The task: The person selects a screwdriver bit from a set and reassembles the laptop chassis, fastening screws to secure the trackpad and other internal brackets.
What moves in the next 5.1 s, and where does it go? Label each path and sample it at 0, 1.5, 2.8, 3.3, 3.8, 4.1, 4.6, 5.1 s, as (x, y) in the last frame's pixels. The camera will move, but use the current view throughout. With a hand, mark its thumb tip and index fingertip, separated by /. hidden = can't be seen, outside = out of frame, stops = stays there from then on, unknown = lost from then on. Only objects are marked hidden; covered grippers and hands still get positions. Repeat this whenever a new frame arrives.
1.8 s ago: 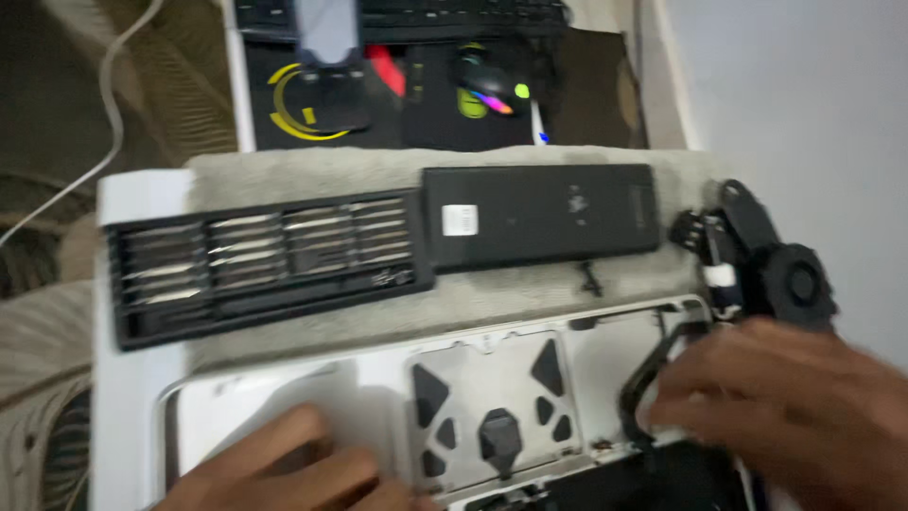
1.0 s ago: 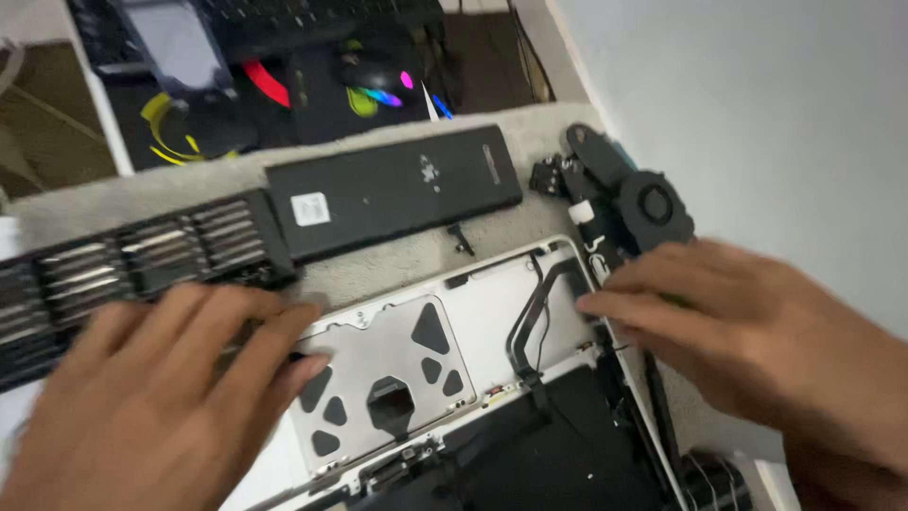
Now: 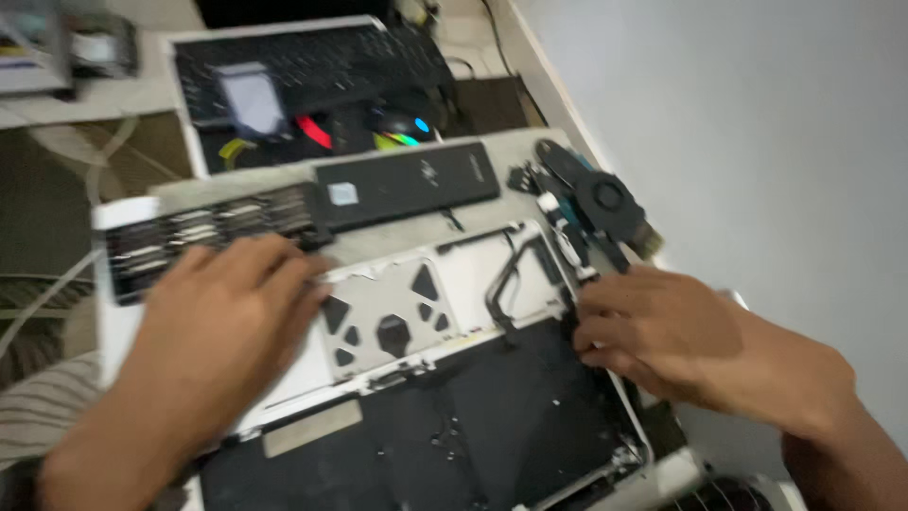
silver laptop with exposed chassis: (411, 397) (414, 420) (418, 446) (424, 461) (423, 384) (426, 386) (451, 435) (446, 448)
left hand: (320, 291)/(322, 262) (278, 308)/(275, 364) (302, 299)/(268, 348) (308, 331)/(316, 333) (245, 299)/(290, 253) (239, 330)/(296, 275) (270, 375)/(321, 306) (291, 416)/(326, 340)
right hand: (600, 334)/(601, 320) (350, 276)/(381, 274) (348, 311)/(361, 287) (422, 339)/(423, 311) (480, 180)/(449, 224) (494, 181)/(449, 190) (662, 495)/(589, 396) outside/(652, 463)

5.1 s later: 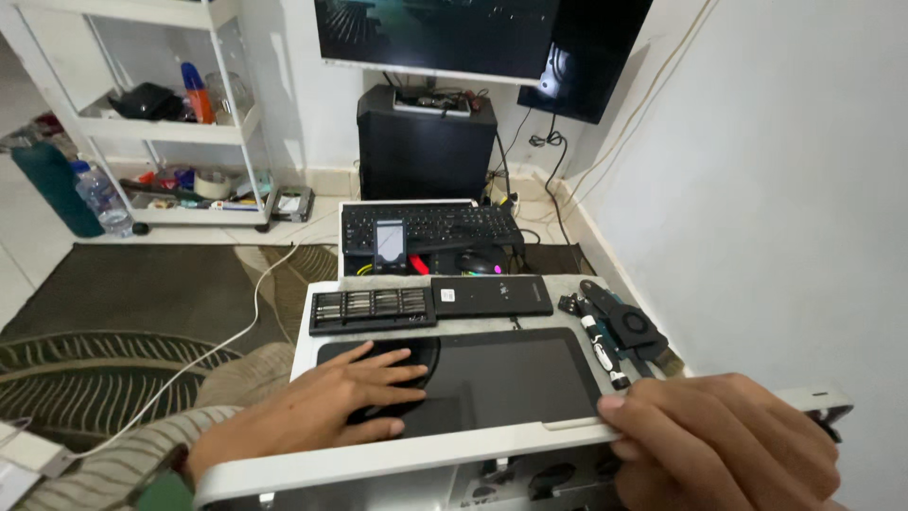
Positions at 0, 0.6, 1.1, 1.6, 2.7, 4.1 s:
silver laptop with exposed chassis: (504, 468) outside outside outside outside outside
left hand: (403, 429)/(427, 391) (502, 440)/(456, 415) (519, 445)/(443, 403) (490, 436)/(443, 407) (459, 465)/(447, 396) (465, 460)/(403, 409)
right hand: (637, 412)/(611, 396) (615, 395)/(616, 414) (614, 384)/(616, 393) (605, 383)/(630, 396) (606, 390)/(649, 405) (627, 423)/(633, 418)

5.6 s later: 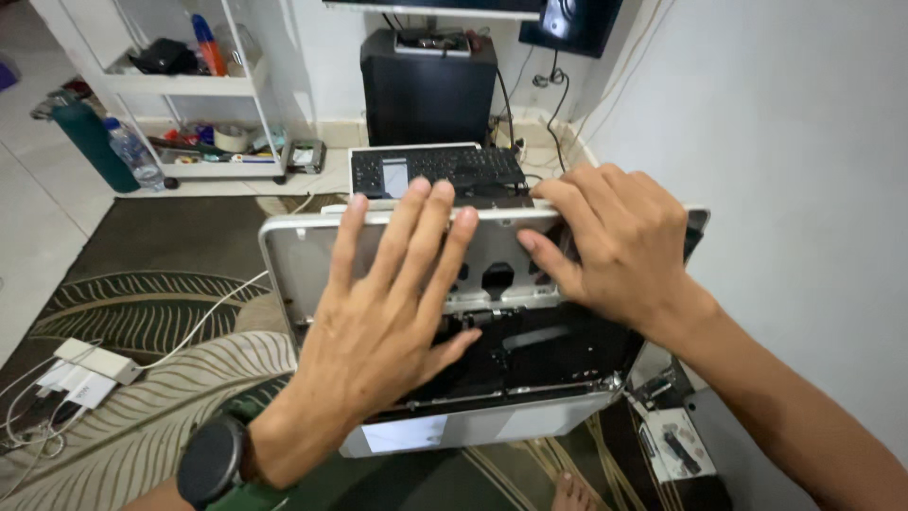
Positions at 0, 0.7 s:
right hand: (519, 229)/(544, 195) (538, 297)/(549, 195)

